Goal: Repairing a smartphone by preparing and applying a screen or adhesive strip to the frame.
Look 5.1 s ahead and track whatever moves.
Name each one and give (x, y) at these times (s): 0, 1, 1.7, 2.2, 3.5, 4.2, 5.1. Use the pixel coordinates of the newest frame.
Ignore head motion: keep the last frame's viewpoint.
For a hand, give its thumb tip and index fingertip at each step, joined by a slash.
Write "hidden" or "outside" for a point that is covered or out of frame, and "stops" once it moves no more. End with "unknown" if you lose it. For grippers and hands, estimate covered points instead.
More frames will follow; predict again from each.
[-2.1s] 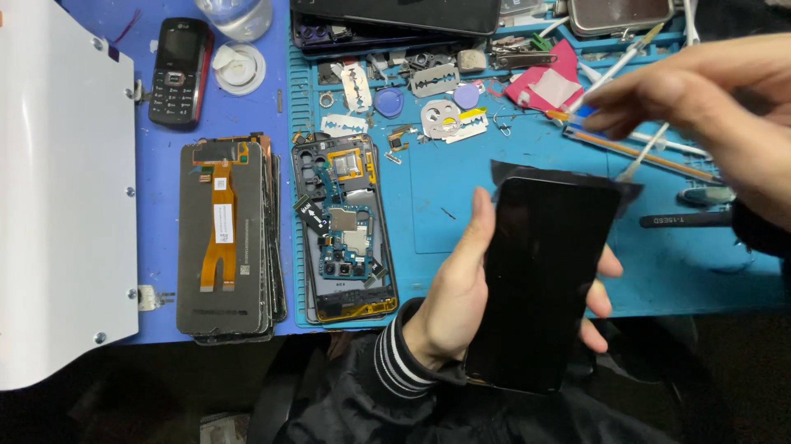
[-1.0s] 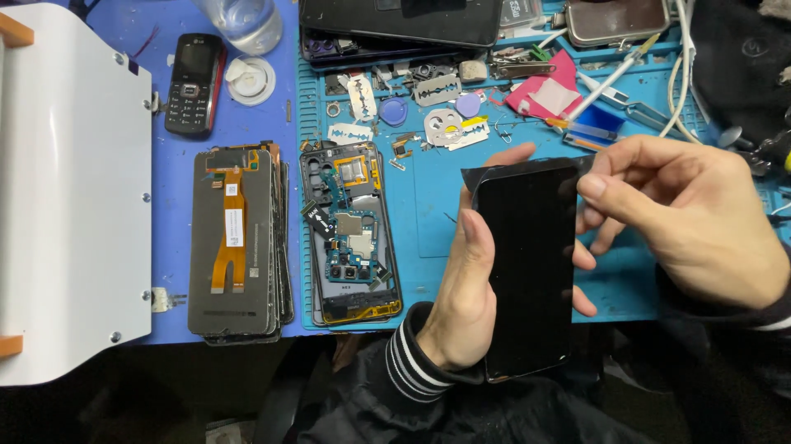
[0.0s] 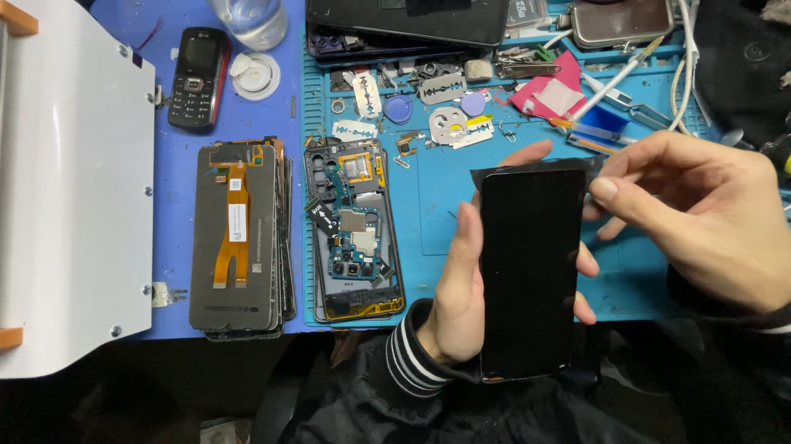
black smartphone: (530, 274) (545, 272) (567, 220) (587, 202) (589, 211) (594, 237) (595, 236)
dark translucent film strip: (538, 166) (553, 173) (589, 171) hidden (632, 109) (726, 91) (715, 155)
left hand: (474, 204)/(541, 142) (491, 216)/(528, 161) (513, 260)/(529, 157) (586, 149)/(585, 118) (534, 163)/(540, 145) (530, 162)/(533, 154) (529, 162)/(531, 151)
right hand: (607, 191)/(607, 183) (609, 188)/(605, 187) (670, 155)/(661, 154) (685, 117)/(688, 100) (717, 109)/(752, 102) outside (728, 164)/(759, 106)

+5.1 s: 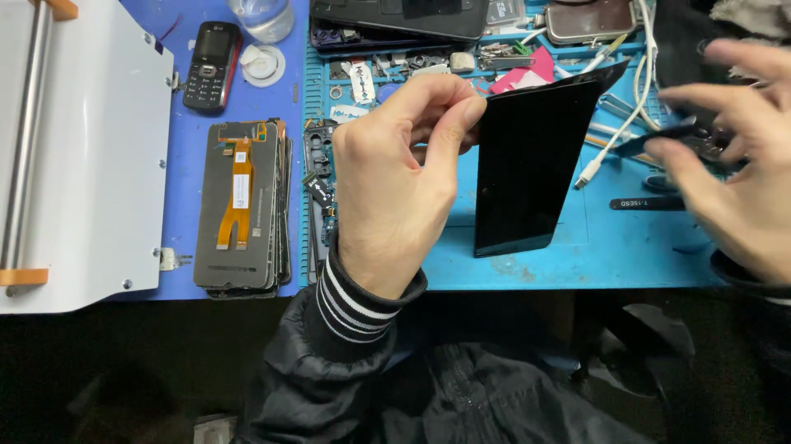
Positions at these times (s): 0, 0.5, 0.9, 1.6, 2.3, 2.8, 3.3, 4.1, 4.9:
black smartphone: (531, 166) (534, 169) (542, 175) (549, 182) (546, 183) (547, 180) (547, 176) (555, 169) (550, 174)
dark translucent film strip: (655, 139) (646, 110) (637, 82) stops
left hand: (477, 107)/(478, 97) (479, 110)/(477, 103) (491, 135)/(483, 125) (494, 163)/(485, 152) (494, 159)/(489, 149) (488, 170)/(480, 157) (491, 166)/(486, 152) stops
right hand: (663, 144)/(680, 92) (616, 87)/(617, 77) (620, 124)/(621, 106) (621, 152)/(623, 136) (616, 167)/(615, 139) (622, 156)/(626, 141) (622, 151)/(625, 133) (635, 141)/(641, 126) (626, 153)/(625, 132)

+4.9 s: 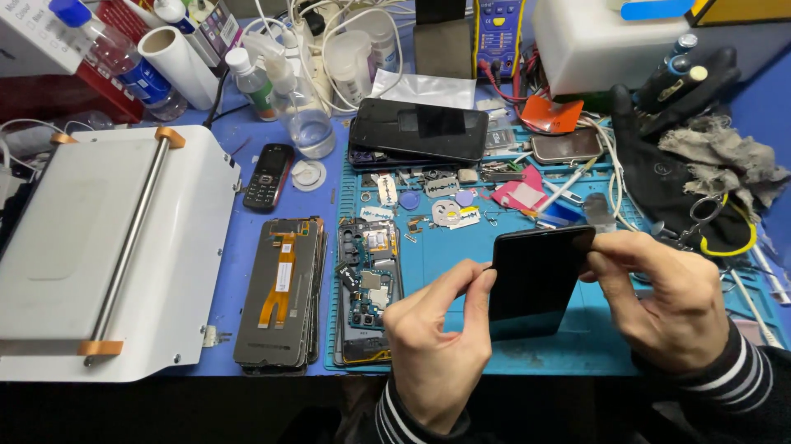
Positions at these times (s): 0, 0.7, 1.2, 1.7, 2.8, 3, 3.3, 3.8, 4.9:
left hand: (487, 280)/(482, 267) (483, 283)/(481, 272) (481, 272)/(481, 271) (484, 279)/(482, 274) (484, 270)/(482, 269) (480, 280)/(481, 279) (485, 284)/(484, 283) (479, 279)/(478, 283) (481, 291)/(483, 297)

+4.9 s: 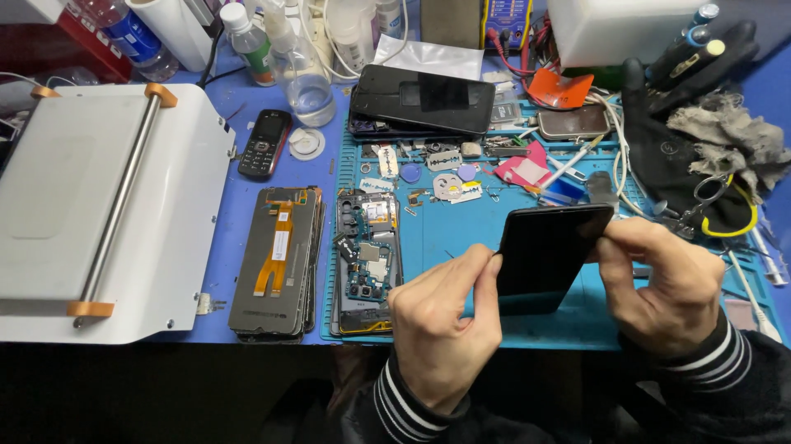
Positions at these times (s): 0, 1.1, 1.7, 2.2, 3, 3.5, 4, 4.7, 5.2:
black smartphone: (546, 259) (552, 256) (553, 253) (549, 233) (549, 239) (545, 246) stops
left hand: (489, 260)/(491, 266) (496, 264)/(494, 261) (497, 251)/(498, 250) (497, 233)/(497, 227) (509, 233)/(502, 234) (505, 234)/(503, 241) (502, 233)/(500, 240) (495, 237)/(493, 244) (499, 231)/(494, 240)
right hand: (607, 245)/(610, 227) (611, 248)/(608, 235) (605, 252)/(609, 235) (588, 231)/(609, 232) (585, 248)/(599, 241) (597, 243)/(594, 232) (599, 241)/(593, 230) (597, 239)/(592, 229) (589, 254)/(585, 245)

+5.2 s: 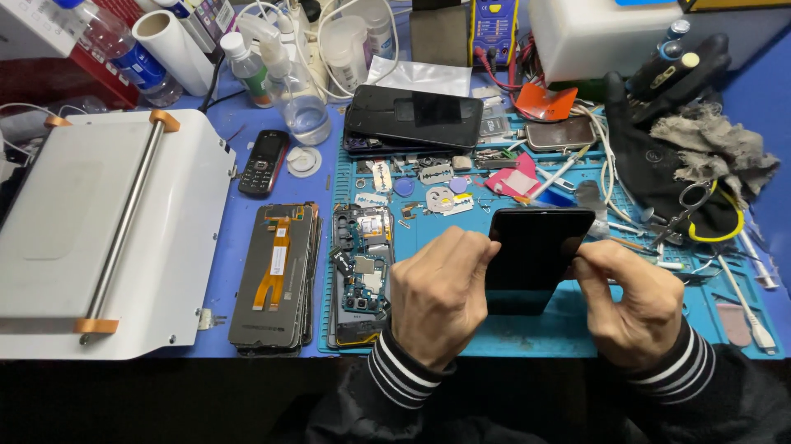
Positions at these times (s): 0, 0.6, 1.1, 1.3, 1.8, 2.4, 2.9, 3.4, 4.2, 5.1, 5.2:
left hand: (489, 247)/(484, 255) (492, 251)/(488, 259) (487, 263)/(486, 268) (486, 264)/(487, 269) (487, 251)/(483, 259) (490, 258)/(482, 266) stops
right hand: (579, 266)/(574, 258) (584, 263)/(580, 255) (584, 260)/(583, 250) (589, 257)/(585, 243) (576, 269)/(573, 252) (587, 268)/(583, 252) (583, 267)/(582, 257) stops

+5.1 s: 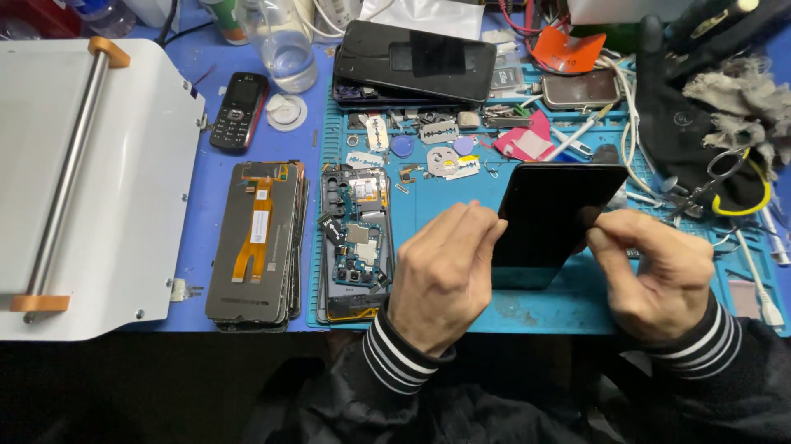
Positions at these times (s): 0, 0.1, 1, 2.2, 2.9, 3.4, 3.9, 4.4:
left hand: (499, 225)/(493, 228) (497, 227)/(494, 229) (497, 235)/(495, 237) (485, 248)/(484, 252) (488, 242)/(486, 243) (489, 236)/(488, 237) (489, 252)/(490, 248) (487, 241)/(485, 246)
right hand: (597, 239)/(595, 231) (592, 242)/(591, 230) (591, 249)/(587, 230) (590, 242)/(588, 237) (591, 238)/(588, 231) (590, 244)/(587, 241) (594, 242)/(593, 236) (583, 255)/(576, 247)

